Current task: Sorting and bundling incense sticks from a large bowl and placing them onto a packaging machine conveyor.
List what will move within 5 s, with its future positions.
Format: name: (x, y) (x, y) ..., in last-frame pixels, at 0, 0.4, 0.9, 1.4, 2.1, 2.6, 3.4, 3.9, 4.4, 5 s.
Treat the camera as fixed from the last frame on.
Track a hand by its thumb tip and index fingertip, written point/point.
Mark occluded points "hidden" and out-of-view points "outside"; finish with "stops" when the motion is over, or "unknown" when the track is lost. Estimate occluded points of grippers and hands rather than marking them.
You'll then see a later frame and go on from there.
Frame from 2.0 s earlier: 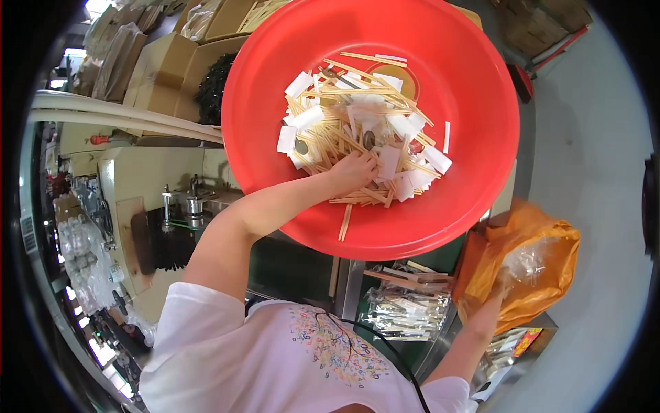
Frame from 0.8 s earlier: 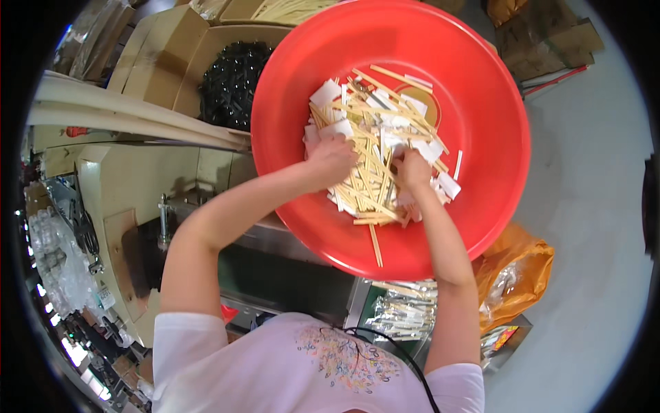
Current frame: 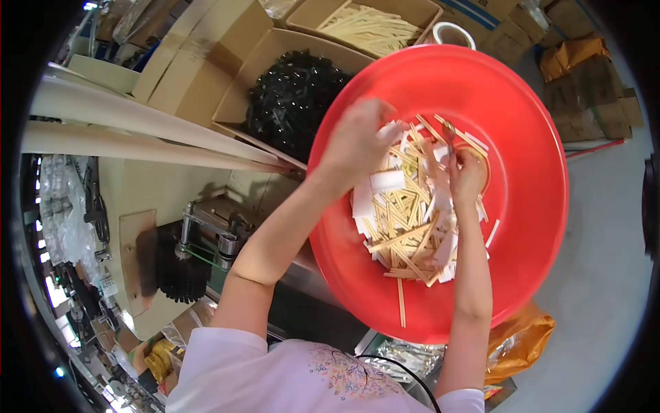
crumpled clear plastic wrappers: hidden (455, 175) (455, 218) (455, 247) (399, 291) (451, 284) (401, 281) (469, 310) (537, 324) (508, 338)
left hand: (395, 123)/(382, 109) (323, 55)/(312, 45) (443, 209)/(433, 183) (482, 184)/(486, 199) (416, 153)/(423, 176) (476, 278)/(476, 269) (462, 181)/(464, 197) (470, 202)/(473, 202) (480, 248)/(489, 212) (448, 228)/(456, 219)
right hand: (449, 157)/(449, 153) (449, 165)/(455, 158) (459, 231)/(466, 225) (451, 254)/(463, 245) (406, 307)/(405, 294) (436, 286)/(447, 273) (415, 293)/(425, 300) (462, 301)/(465, 297) (544, 320)/(546, 314) (531, 327)/(539, 329)

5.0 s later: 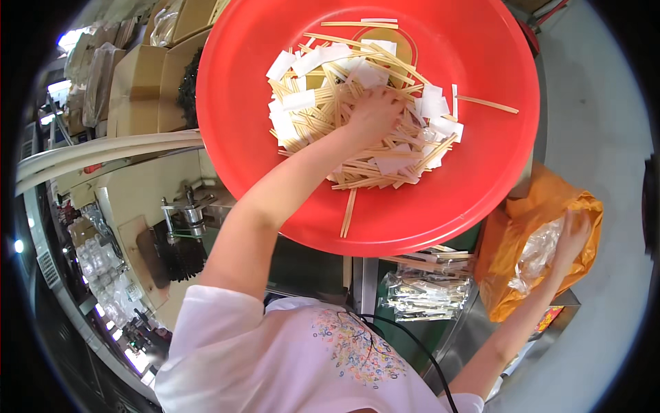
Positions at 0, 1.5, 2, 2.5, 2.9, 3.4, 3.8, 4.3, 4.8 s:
bundle of wooden sticks: hidden hidden hidden hidden hidden (288, 44) (314, 51) (275, 42) (325, 23)
handful of wooden sticks: hidden hidden hidden hidden hidden (375, 24) (417, 7) (375, 49) (452, 47)
left hand: (396, 119)/(401, 105) (411, 146)/(418, 103) (333, 194)/(331, 189) (338, 100)/(339, 90) (332, 136)/(342, 126) (294, 53)/(299, 52) (331, 59)/(339, 52) (277, 49)/(281, 49) (323, 38)/(316, 41)
right hand: (571, 217)/(584, 218) (502, 202)/(505, 189) (546, 161)/(555, 145) (428, 101)/(432, 96) (408, 68)/(416, 66) (354, 30)/(363, 16) (405, 17)/(415, 9) (377, 57)/(383, 43) (449, 54)/(462, 51)

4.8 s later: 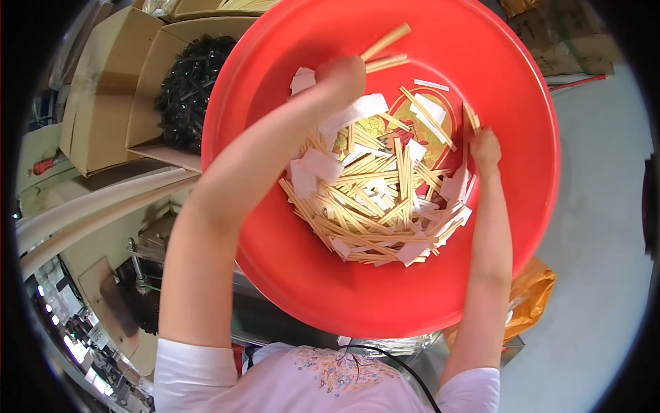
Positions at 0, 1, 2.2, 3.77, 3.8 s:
bundle of wooden sticks: (369, 60) (395, 71) (380, 67) (268, 187) (258, 199)
handful of wooden sticks: (473, 124) (433, 112) (460, 150) (424, 167) (399, 168)
left hand: (361, 78)/(349, 76) (392, 74)/(391, 68) (369, 85)/(365, 76) (285, 170)/(301, 156) (281, 181)/(297, 165)
right hand: (469, 130)/(480, 130) (430, 118)/(443, 112) (452, 157)/(465, 148) (422, 179)/(436, 166) (405, 181)/(420, 168)

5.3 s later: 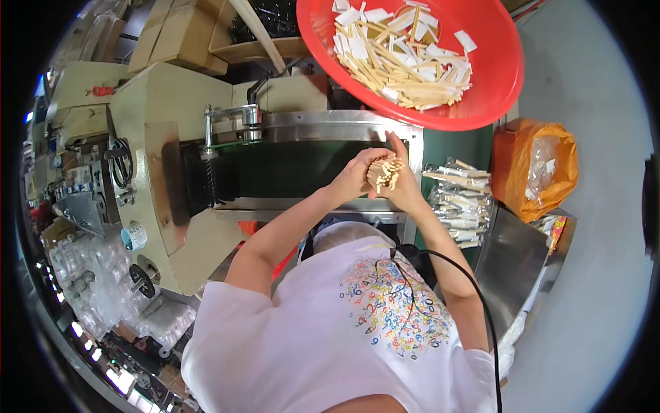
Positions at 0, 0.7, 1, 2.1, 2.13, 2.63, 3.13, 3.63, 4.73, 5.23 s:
bundle of wooden sticks: (384, 172) (382, 171) (387, 175) (412, 185) (412, 185) (373, 44) outside hidden hidden hidden
bundle of wooden sticks: hidden hidden hidden hidden hidden hidden hidden hidden outside (356, 28)
handful of wooden sticks: hidden hidden hidden hidden hidden hidden hidden hidden (411, 44) (444, 87)
left hand: (388, 184)/(386, 155) (387, 182)/(385, 155) (399, 180)/(399, 161) (430, 155)/(433, 165) (431, 155)/(433, 163) (371, 16)/(376, 19) outside (364, 44)/(352, 42) outside (361, 14)/(360, 21)
right hand: (366, 201)/(394, 133) (361, 197)/(384, 134) (374, 168)/(402, 120) (405, 113)/(396, 112) (406, 112)/(396, 110) (467, 106)/(454, 99) (466, 106)/(459, 104) (392, 65)/(396, 65) (413, 50)/(416, 45) (428, 85)/(424, 70)

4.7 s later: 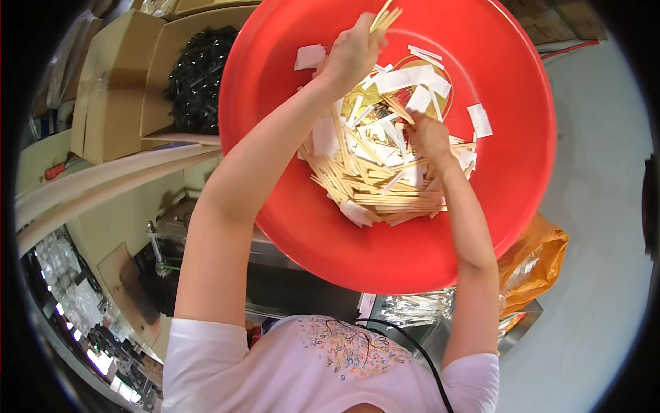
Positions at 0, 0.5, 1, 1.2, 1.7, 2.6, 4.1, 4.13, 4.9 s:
bundle of wooden sticks: (373, 31) (320, 114) (345, 108) (358, 83) (400, 169) (345, 281) (312, 300) (311, 297) (325, 319)
handful of wooden sticks: (404, 114) (430, 195) (436, 184) (441, 137) (461, 206) hidden hidden hidden hidden
left hand: (375, 37)/(371, 37) (330, 89)/(330, 97) (366, 128)/(345, 122) (364, 95)/(349, 93) (443, 169)/(434, 159) (364, 297)/(374, 266) (323, 304)/(308, 278) (323, 300)/(306, 274) (335, 317)/(329, 311)
right hand: (405, 124)/(411, 115) (411, 187)/(412, 165) (417, 188)/(416, 163) (439, 149)/(444, 132) (450, 205)/(450, 178) (353, 274)/(355, 269) (342, 305)/(347, 297) (331, 309)/(340, 303) (347, 314)/(347, 308)

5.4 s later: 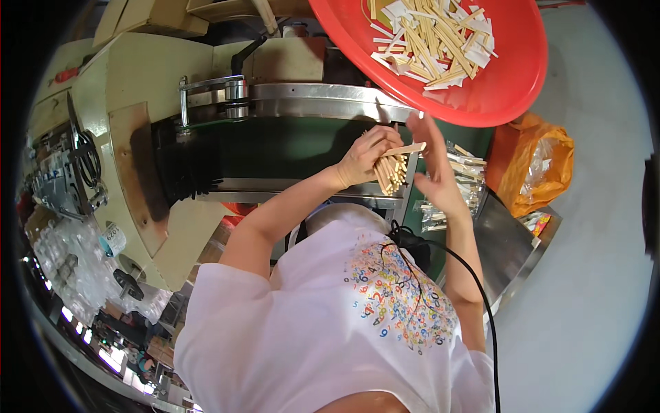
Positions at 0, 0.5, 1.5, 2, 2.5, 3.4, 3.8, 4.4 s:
bundle of wooden sticks: (391, 170) (382, 166) (363, 0) (388, 26) (437, 52) (349, 149) (354, 147) (372, 94)
small bunch of wooden sticks: hidden hidden hidden hidden hidden hidden (417, 35) (491, 50)
left hand: (398, 164)/(398, 149) (392, 155)/(389, 147) outside (412, 18)/(409, 23) (467, 46)/(464, 37) (370, 133)/(361, 124) (374, 134)/(363, 122) (399, 93)/(398, 86)
right hand: (417, 170)/(417, 130) (404, 32)/(399, 32) (444, 50)/(459, 37) (460, 35)/(460, 34) (449, 27)/(440, 38) (457, 25)/(460, 19) (411, 7)/(427, 11) (483, 44)/(477, 44)

